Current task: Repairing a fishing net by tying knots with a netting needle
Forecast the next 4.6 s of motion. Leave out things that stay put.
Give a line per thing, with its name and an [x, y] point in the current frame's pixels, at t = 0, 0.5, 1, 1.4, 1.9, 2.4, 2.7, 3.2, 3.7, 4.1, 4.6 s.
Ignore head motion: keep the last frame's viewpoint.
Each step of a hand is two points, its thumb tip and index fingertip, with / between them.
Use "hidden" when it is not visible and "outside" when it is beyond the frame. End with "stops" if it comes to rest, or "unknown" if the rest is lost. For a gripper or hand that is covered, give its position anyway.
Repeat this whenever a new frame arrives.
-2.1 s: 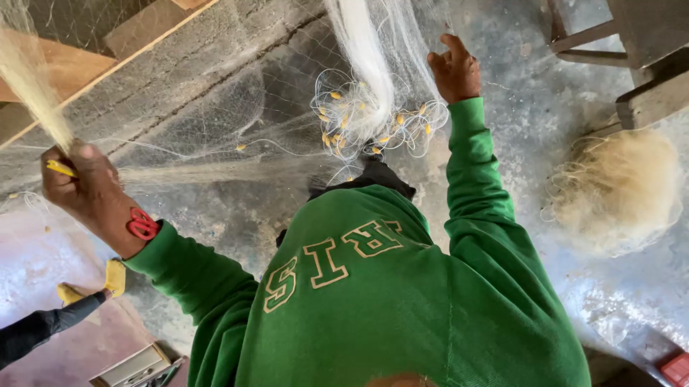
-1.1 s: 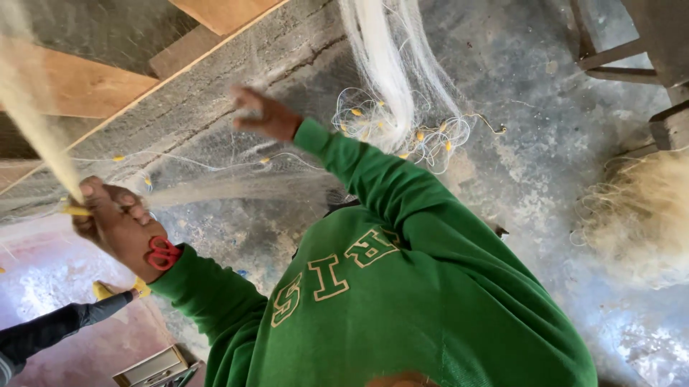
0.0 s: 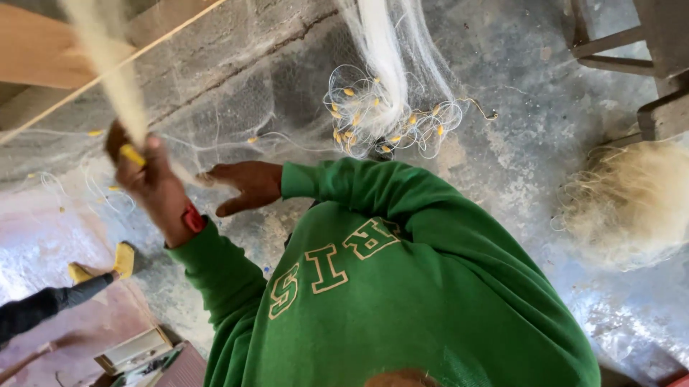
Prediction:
yellow netting needle: [132, 156] [128, 180] [108, 175] [127, 116] [174, 100] [205, 103] [211, 103] [223, 101] [232, 112] [208, 120] [236, 109]
white fishing net with yellow floats: [382, 70] [362, 77] [321, 122] [339, 115] [360, 103] [355, 93] [361, 90] [376, 89] [388, 86] [376, 86] [367, 88]
left hand: [148, 136]/[137, 127] [146, 165]/[168, 166] [134, 165]/[145, 164] [145, 108]/[164, 118] [210, 107]/[207, 103] [232, 97]/[240, 90] [226, 92]/[239, 100] [251, 92]/[256, 108] [245, 101]/[268, 101] [246, 110]/[238, 110] [259, 103]/[260, 105]
right hand: [216, 211]/[202, 181] [278, 164]/[266, 138] unknown

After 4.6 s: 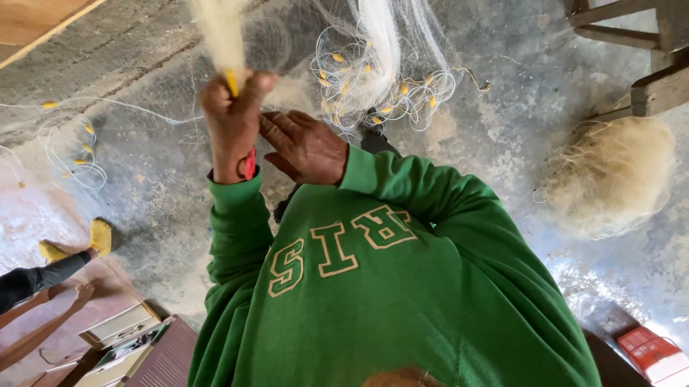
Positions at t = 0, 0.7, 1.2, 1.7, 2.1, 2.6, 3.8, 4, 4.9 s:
yellow netting needle: [231, 83] [133, 103] [136, 90] [104, 147] [171, 98] [104, 148] [98, 151] [118, 117] [105, 153]
white fishing net with yellow floats: [379, 59] [379, 49] [383, 54] [384, 50] [384, 52] [395, 49] [390, 49] stops
left hand: [259, 76]/[259, 77] [162, 86]/[167, 104] [168, 80]/[185, 99] [123, 128]/[135, 134] [193, 93]/[210, 119] [133, 144]/[149, 140] [128, 142]/[150, 145] [137, 104]/[155, 100] [130, 133]/[146, 150]
right hand: [267, 154]/[257, 120] [247, 104]/[248, 104] [243, 165]/[225, 139] [231, 64]/[229, 53] [228, 198]/[207, 173] [245, 23]/[238, 13] [224, 39]/[220, 32] [219, 147]/[202, 107] [236, 55]/[237, 59]

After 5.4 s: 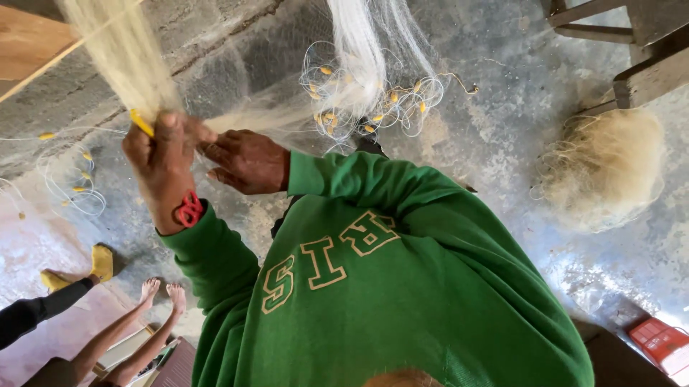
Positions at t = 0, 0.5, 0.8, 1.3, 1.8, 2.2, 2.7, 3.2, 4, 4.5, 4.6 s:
yellow netting needle: [142, 123] [96, 165] [110, 124] [87, 145] [83, 157] [144, 127] [176, 96] [135, 144] [226, 105] [171, 141] [168, 144]
white fishing net with yellow floats: [361, 62] [359, 63] [353, 70] [332, 80] [336, 92] [326, 94] [355, 90] [341, 87] [341, 87] [322, 70] [327, 67]
left hand: [167, 110]/[193, 127] [122, 146]/[136, 168] [129, 113]/[144, 108] [114, 128]/[131, 144] [96, 141]/[119, 155] [178, 116]/[192, 138] [191, 87]/[201, 71] [161, 125]/[176, 123] [243, 95]/[250, 77] [165, 126]/[152, 114] [159, 130]/[143, 115]
right hand: [209, 177]/[196, 147] [234, 59]/[223, 40] [228, 174]/[218, 149] [249, 188]/[240, 169] [292, 156]/[290, 148] [391, 130]/[393, 132] [388, 185]/[386, 186] [358, 180]/[359, 183] [306, 204]/[308, 200] [327, 151]/[320, 158] [330, 146]/[323, 154]

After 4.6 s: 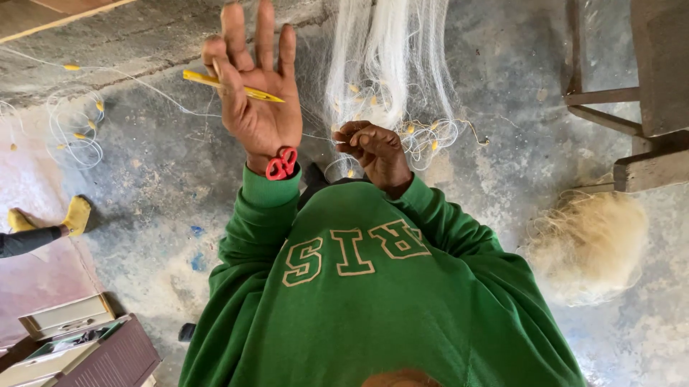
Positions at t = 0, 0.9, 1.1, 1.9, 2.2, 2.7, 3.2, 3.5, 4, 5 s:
yellow netting needle: [230, 86] [209, 81] [202, 77] [227, 78] [228, 74] [241, 51] [258, 57] [289, 70] [278, 73] [273, 73]
white fishing net with yellow floats: [385, 62] [394, 55] [398, 55] [421, 20] [426, 16] [415, 19] [408, 14] [424, 19] [426, 35] [428, 40]
left hand: [226, 72]/[221, 51] [212, 61]/[209, 42] [208, 58]/[202, 37] [247, 60]/[248, 57] [247, 56]/[238, 44] [288, 41]/[272, 37] [315, 57]/[292, 56] [341, 69]/[325, 61] [317, 57]/[311, 58] [312, 64]/[295, 58]
right hand: [362, 139]/[353, 145] [362, 141]/[357, 148] [381, 125]/[368, 119] [336, 51]/[331, 44] [341, 56]/[335, 37] [324, 63]/[320, 62] [344, 72]/[340, 52] [351, 52]/[347, 58] [351, 65]/[358, 77] [348, 68]/[351, 73]

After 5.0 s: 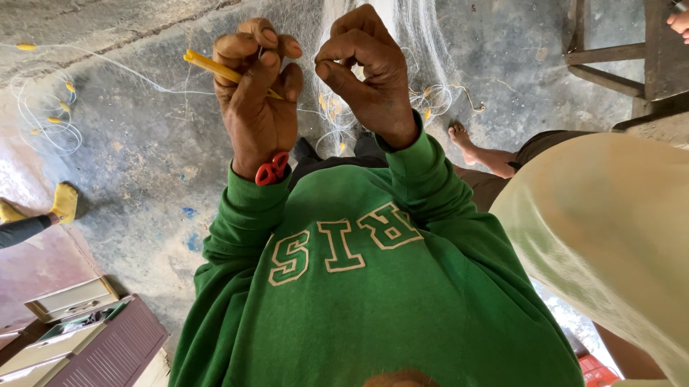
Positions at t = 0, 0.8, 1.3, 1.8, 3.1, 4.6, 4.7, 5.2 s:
yellow netting needle: [228, 73] [244, 73] [244, 71] [252, 72] [275, 81] [280, 85] stops
white fishing net with yellow floats: [404, 32] [407, 32] [410, 37] [418, 50] [338, 80] [336, 84] [337, 84] [341, 90]
left hand: [274, 58]/[252, 53] [303, 60]/[281, 75] [303, 63]/[282, 67] [309, 68]/[289, 71] [324, 73]/[311, 79] [326, 78]/[311, 85] [326, 79]/[310, 83] [329, 76]/[313, 89]
right hand: [316, 61]/[320, 66] [318, 63]/[317, 59] [322, 64]/[317, 55] [330, 66]/[324, 53] [345, 64]/[350, 70] [343, 65]/[352, 65] [343, 66]/[352, 66] [349, 69]/[346, 55]

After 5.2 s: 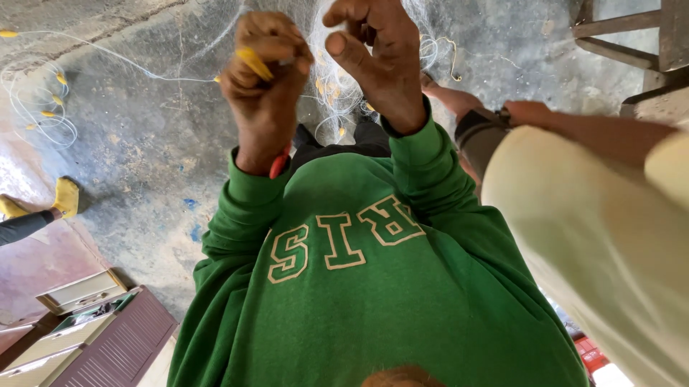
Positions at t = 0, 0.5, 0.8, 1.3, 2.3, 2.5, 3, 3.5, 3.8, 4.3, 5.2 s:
yellow netting needle: [254, 63] [232, 78] [219, 80] [249, 87] [225, 85] [222, 85] [249, 61] [233, 99] [240, 103] [230, 78] [284, 44]
white fishing net with yellow floats: [326, 65] [342, 57] [346, 61] [339, 61] [339, 62] [340, 60] [315, 79] [317, 58] [315, 36] [329, 34] outside
left hand: [313, 50]/[295, 65] [290, 56]/[274, 63] [274, 58]/[267, 62] [296, 34]/[300, 59] [277, 49]/[283, 64] [284, 58]/[277, 66] [302, 45]/[291, 62] [298, 81]/[280, 96] [305, 79]/[288, 97] [286, 51]/[271, 70] [340, 35]/[330, 37]
right hand: [333, 40]/[331, 25] [320, 56]/[328, 63] [307, 57]/[313, 66] [297, 55]/[306, 59] [311, 59]/[316, 66] [314, 52]/[319, 60] [316, 59]/[317, 64] [337, 57]/[325, 35] [331, 56]/[316, 55] [323, 68]/[307, 60] [384, 42]/[370, 37]

